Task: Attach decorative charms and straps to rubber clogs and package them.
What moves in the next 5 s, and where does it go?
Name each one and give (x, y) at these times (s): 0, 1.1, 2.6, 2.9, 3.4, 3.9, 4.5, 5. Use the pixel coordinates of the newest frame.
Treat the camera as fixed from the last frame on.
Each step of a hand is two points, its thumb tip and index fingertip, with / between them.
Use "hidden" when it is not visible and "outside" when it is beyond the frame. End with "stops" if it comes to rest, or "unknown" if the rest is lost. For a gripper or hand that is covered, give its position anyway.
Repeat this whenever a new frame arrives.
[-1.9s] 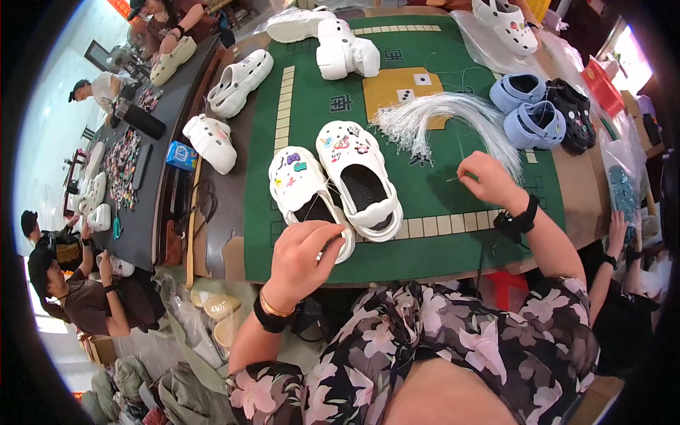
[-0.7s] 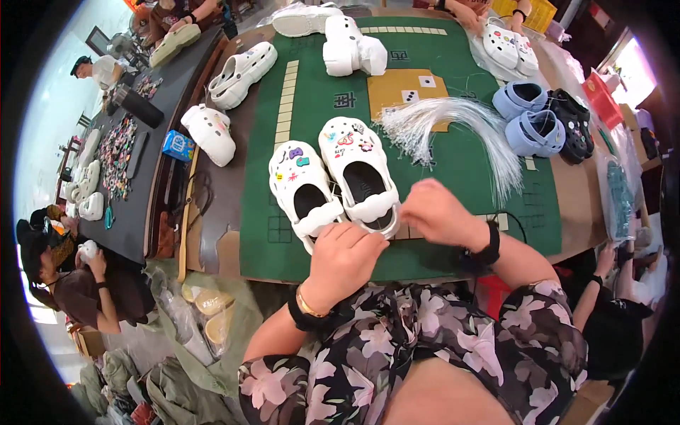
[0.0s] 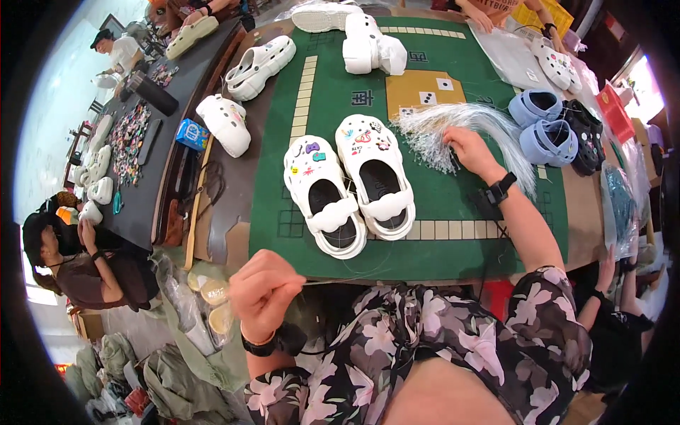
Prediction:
thin clear plastic tie: (331, 279) (347, 254) (372, 254) (373, 250) stops
left hand: (306, 286)/(300, 282) (314, 220)/(311, 212) (381, 178)/(379, 180) (390, 187)/(387, 187) (387, 187)/(385, 186) (379, 172)/(379, 173) (380, 179)/(377, 183) (380, 177)/(378, 180)
right hand: (453, 142)/(450, 138) (377, 250)/(382, 257) (408, 268)/(395, 261) (398, 248)/(389, 242) (399, 241)/(389, 236) (399, 242)/(390, 235) (403, 238)/(394, 230) (401, 234)/(395, 227)

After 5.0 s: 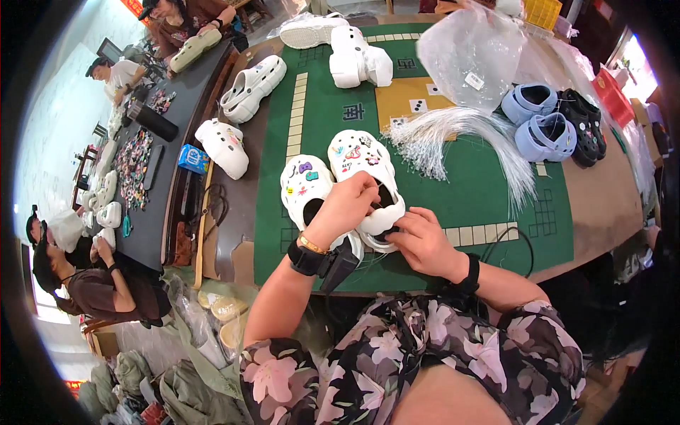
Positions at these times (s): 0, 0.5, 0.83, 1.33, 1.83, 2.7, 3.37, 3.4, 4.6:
thin clear plastic tie: (374, 260) (378, 261) (378, 263) (376, 264) (374, 259) (377, 239) hidden hidden (375, 190)
left hand: (374, 190)/(373, 193) (374, 193)/(370, 194) (374, 192)/(371, 192) (376, 191)/(373, 194) (380, 197)/(377, 198) (396, 202)/(393, 198) (403, 196)/(398, 192) (401, 196)/(395, 192) (369, 197)/(370, 196)
right hand: (398, 245)/(392, 238) (407, 255)/(398, 248) (411, 260)/(402, 254) (403, 265)/(400, 260) (399, 250)/(393, 245) (401, 242)/(392, 237) (409, 236)/(398, 231) (408, 237)/(396, 232) (388, 192)/(384, 189)

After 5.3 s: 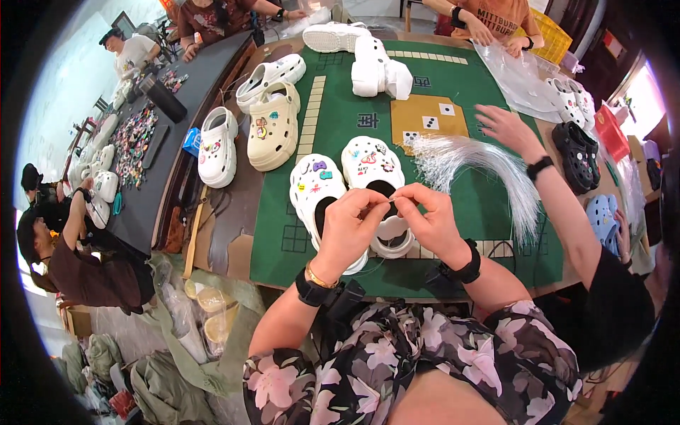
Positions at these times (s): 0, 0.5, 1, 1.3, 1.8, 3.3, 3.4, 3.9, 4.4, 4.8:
white clog with purple bow charm: (318, 195) (318, 195) (318, 195) (318, 195) (318, 195) (318, 195) (318, 195) (322, 209) (420, 195) (507, 95)
white clog with red and pink charms: (376, 184) (376, 184) (376, 184) (376, 184) (376, 184) (376, 184) (376, 184) (376, 187) (435, 159) (500, 67)
white clog with green charms: hidden hidden hidden hidden (177, 229) (177, 229) (177, 229) (190, 222) (246, 201) (247, 227)
white clog with rainbow charm: hidden hidden hidden hidden (216, 240) (216, 240) (216, 240) (222, 237) (290, 226) (296, 239)
thin clear plastic tie: (390, 201) (390, 201) (391, 203) (391, 203) (396, 203) (366, 228) (366, 228) (350, 279) hidden hidden
left hand: (384, 207)/(382, 201) (383, 207)/(382, 203) (384, 209)/(383, 204) (383, 212)/(384, 205) (391, 209)/(388, 204) (266, 216)/(243, 192) (214, 237)/(191, 221) (202, 248)/(193, 249) (262, 237)/(250, 234) (284, 275)/(261, 265)
right hand: (399, 201)/(395, 199) (401, 202)/(397, 199) (401, 205)/(397, 202) (399, 205)/(396, 202) (402, 205)/(402, 202) (428, 194)/(431, 166) (429, 202)/(430, 179) (353, 256)/(343, 228) (452, 162)/(454, 145) (538, 80)/(531, 69)

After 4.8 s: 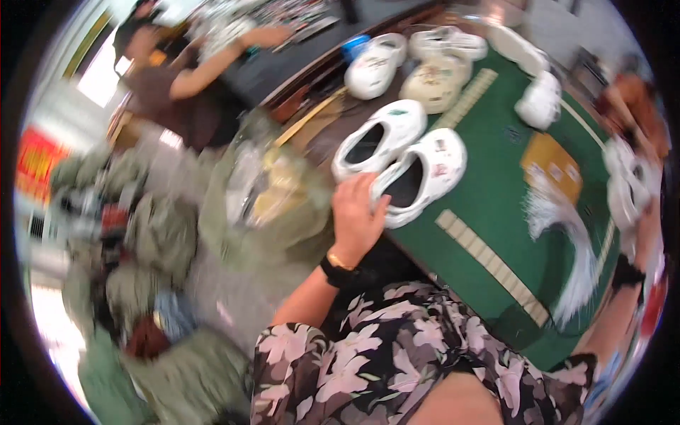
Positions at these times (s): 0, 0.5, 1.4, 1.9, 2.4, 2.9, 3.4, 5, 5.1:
white clog with purple bow charm: (623, 197) (622, 200) (593, 210) (597, 206) (599, 223) stops
white clog with red and pink charms: (629, 172) (631, 179) hidden hidden hidden hidden (621, 201) stops
clear plastic bag: hidden hidden (303, 309) (309, 310) (262, 294) (169, 258) (318, 121) hidden hidden
left hand: (385, 199)/(374, 175) (273, 281)/(272, 277) (296, 297)/(298, 302) (303, 301)/(305, 307) (256, 293)/(259, 297) (170, 262)/(169, 266) (281, 197)/(283, 194) (212, 272)/(209, 272) (246, 295)/(245, 296)
right hand: (648, 205)/(648, 193) (630, 166)/(630, 154) (593, 221)/(593, 206) (597, 221)/(596, 209) (577, 205)/(575, 191) (566, 205)/(563, 188) (516, 206)/(510, 186) unknown

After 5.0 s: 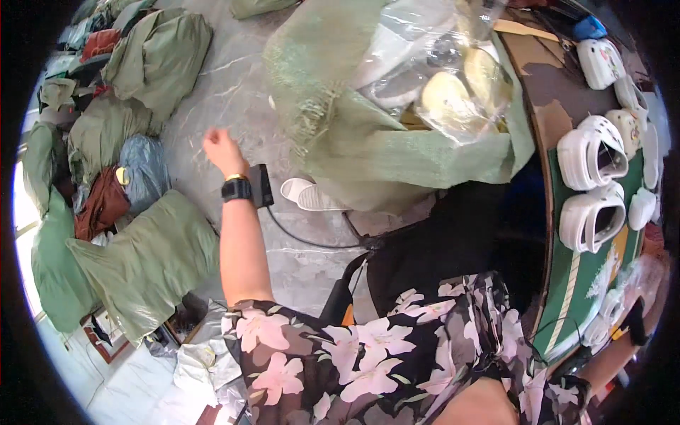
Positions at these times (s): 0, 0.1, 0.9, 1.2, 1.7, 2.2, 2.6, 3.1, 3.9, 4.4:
white slide slipper: (308, 194) (308, 194) (302, 196) (305, 193) (306, 195) (273, 160) hidden hidden (586, 349) (586, 349)
white slide slipper: hidden hidden hidden hidden hidden (284, 188) outside (617, 375) (559, 372) (559, 372)
left hand: (227, 131)/(220, 129) (254, 165)/(250, 165) (316, 210)/(311, 217) (324, 206)/(312, 213) (328, 207)/(324, 210) (260, 169)/(250, 175) (176, 190)/(140, 111) unknown

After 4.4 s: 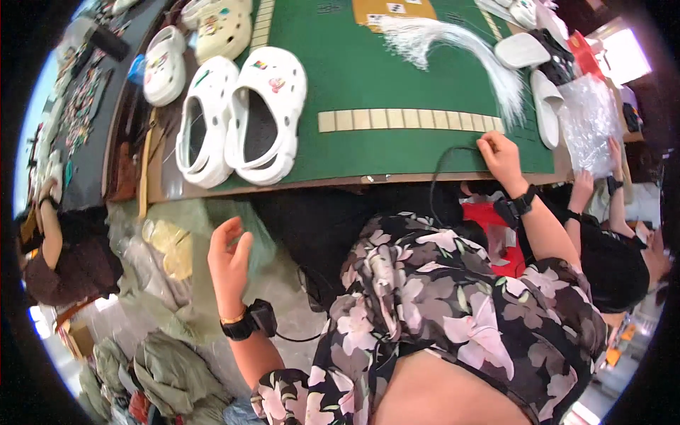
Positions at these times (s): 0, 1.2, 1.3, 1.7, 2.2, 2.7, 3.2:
left hand: (248, 236)/(239, 221) (233, 229)/(198, 210) (237, 239)/(203, 218) (206, 234)/(178, 229) (294, 372)/(280, 380) (316, 363)/(306, 365) (311, 372)/(315, 371)
right hand: (480, 141)/(484, 141) (476, 193)/(473, 171) (476, 192)/(473, 170) (475, 188)/(472, 165) (479, 185)/(476, 154) (486, 181)/(475, 147) (456, 117)/(460, 113)

